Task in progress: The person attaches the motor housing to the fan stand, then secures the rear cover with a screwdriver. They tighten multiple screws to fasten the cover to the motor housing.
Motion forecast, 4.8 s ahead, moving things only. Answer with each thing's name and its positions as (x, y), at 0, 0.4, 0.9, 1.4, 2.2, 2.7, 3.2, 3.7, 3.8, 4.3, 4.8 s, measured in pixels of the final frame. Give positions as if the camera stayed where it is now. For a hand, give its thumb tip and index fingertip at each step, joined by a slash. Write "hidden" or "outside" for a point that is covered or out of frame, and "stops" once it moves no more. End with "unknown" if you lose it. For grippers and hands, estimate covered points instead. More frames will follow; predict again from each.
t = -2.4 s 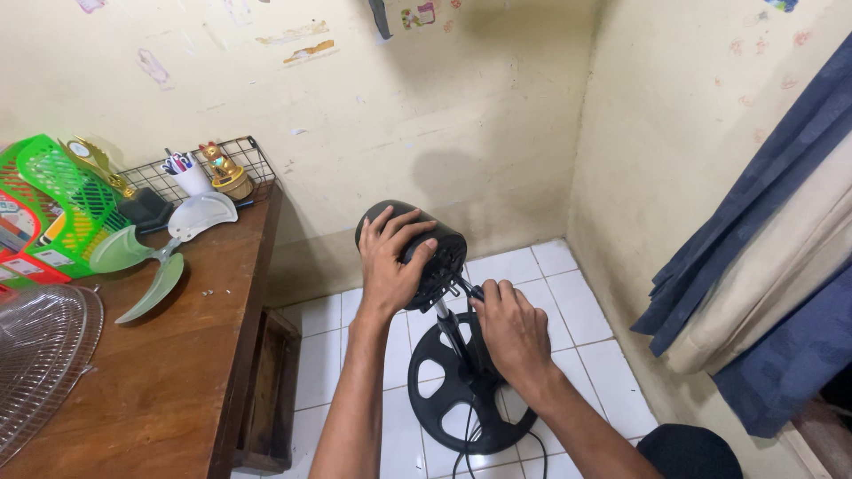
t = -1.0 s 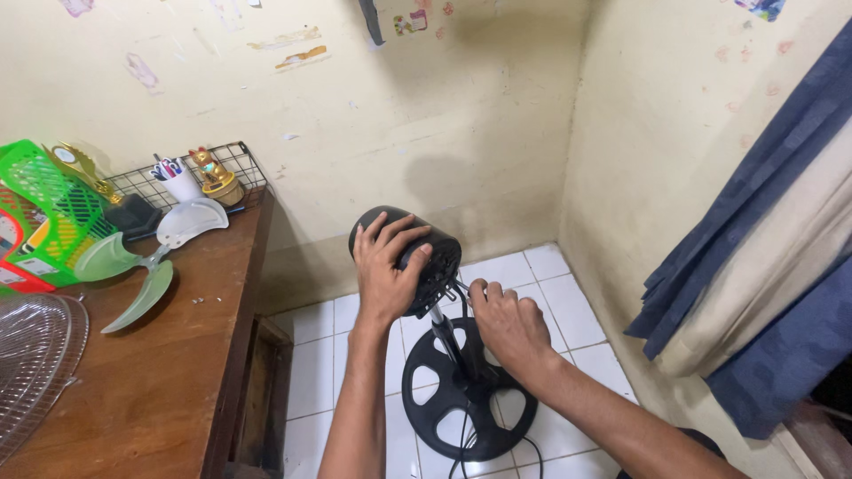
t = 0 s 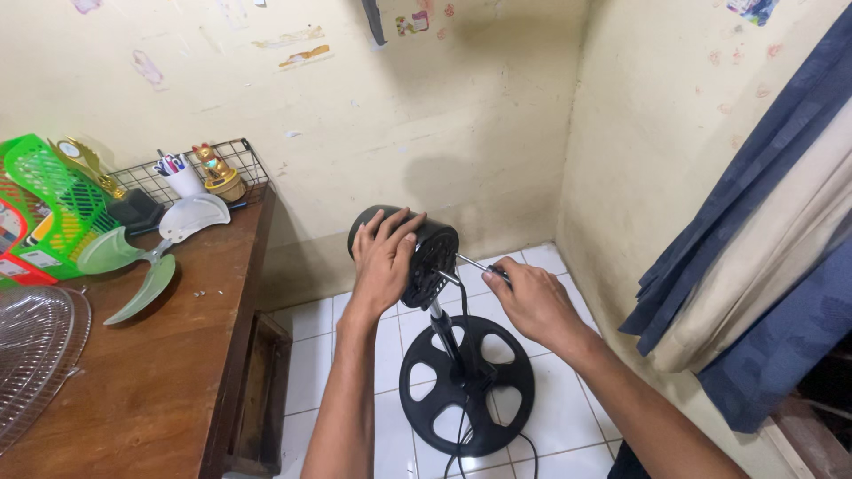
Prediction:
black-handled screwdriver: (494, 271) (471, 307) (463, 294) (462, 296) (459, 298) (457, 295) (446, 289) (442, 292) (444, 288) (458, 292) (460, 299)
left hand: (409, 238)/(422, 217) (409, 240)/(420, 221) (410, 241)/(423, 223) (409, 240)/(421, 223) (408, 240)/(421, 222) (428, 251)/(420, 223) (429, 254)/(422, 224) (406, 241)/(420, 219) (408, 242)/(419, 220) stops
right hand: (485, 273)/(496, 276) (463, 316)/(466, 295) (454, 300)/(459, 282) (453, 301)/(458, 281) (454, 305)/(457, 286) (457, 305)/(461, 286) (452, 292)/(466, 303) (448, 304)/(444, 283) (450, 292)/(448, 282) (474, 312)/(442, 275) (458, 306)/(447, 293)

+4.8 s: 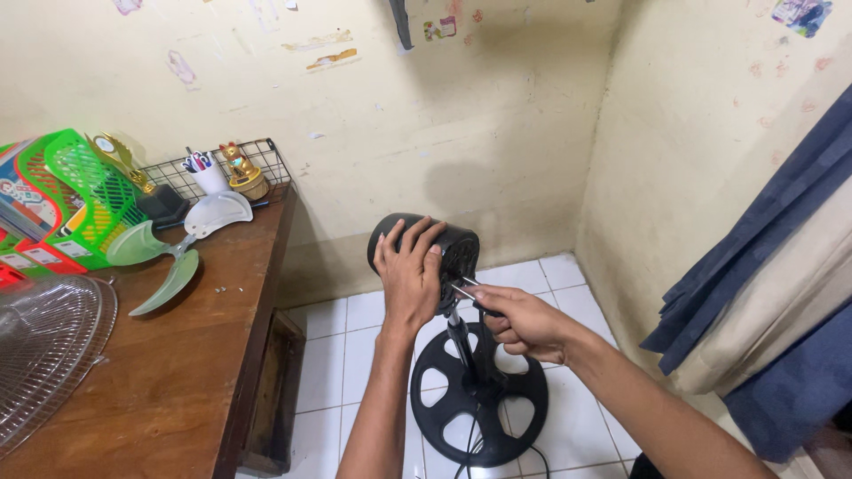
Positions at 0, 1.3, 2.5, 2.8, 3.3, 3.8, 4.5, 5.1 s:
black-handled screwdriver: (479, 306) (463, 298) (447, 343) (405, 387) (336, 372) (337, 344) (391, 355) (462, 404)
left hand: (434, 248)/(441, 225) (433, 249)/(441, 227) (445, 369)/(442, 338) (404, 408)/(399, 382) (259, 363)/(258, 354) (235, 290)/(228, 285) (232, 290)/(231, 290) (357, 354)/(362, 348)
right hand: (477, 313)/(466, 299) (467, 302)/(452, 288) (459, 363)/(445, 336) (413, 403)/(402, 375) (340, 380)/(333, 368) (342, 352)/(338, 344) (395, 360)/(391, 349) (475, 414)/(464, 394)

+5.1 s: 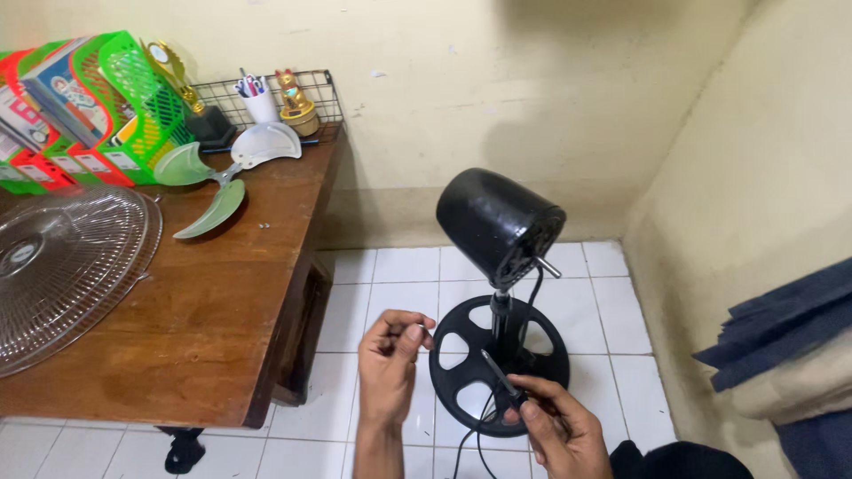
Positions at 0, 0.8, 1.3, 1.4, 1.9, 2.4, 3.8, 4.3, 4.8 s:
black-handled screwdriver: (513, 392) (570, 449) (558, 454) (561, 458) (582, 448) (577, 400) hidden hidden (550, 311)
black fan motor housing on stand: (501, 226) (501, 226) (501, 226) (501, 226) (501, 226) (501, 226) (475, 231) (479, 228) (490, 224)
small silver screw: (423, 327) (526, 400) (526, 406) (529, 403) hidden hidden hidden hidden hidden
left hand: (418, 328)/(422, 321) (520, 393)/(532, 395) (522, 396)/(533, 403) (522, 394)/(536, 401) (547, 394)/(558, 399) (522, 364)/(534, 357) (461, 278)/(484, 280) (467, 282)/(488, 278) (469, 280)/(489, 276)
right hand: (527, 406)/(515, 382) (585, 472)/(572, 441) (582, 469)/(553, 446) (584, 465)/(546, 443) (584, 463)/(572, 402) (574, 411)/(571, 355) (486, 231)/(487, 166) (486, 229)/(489, 164) (545, 304)/(546, 255)

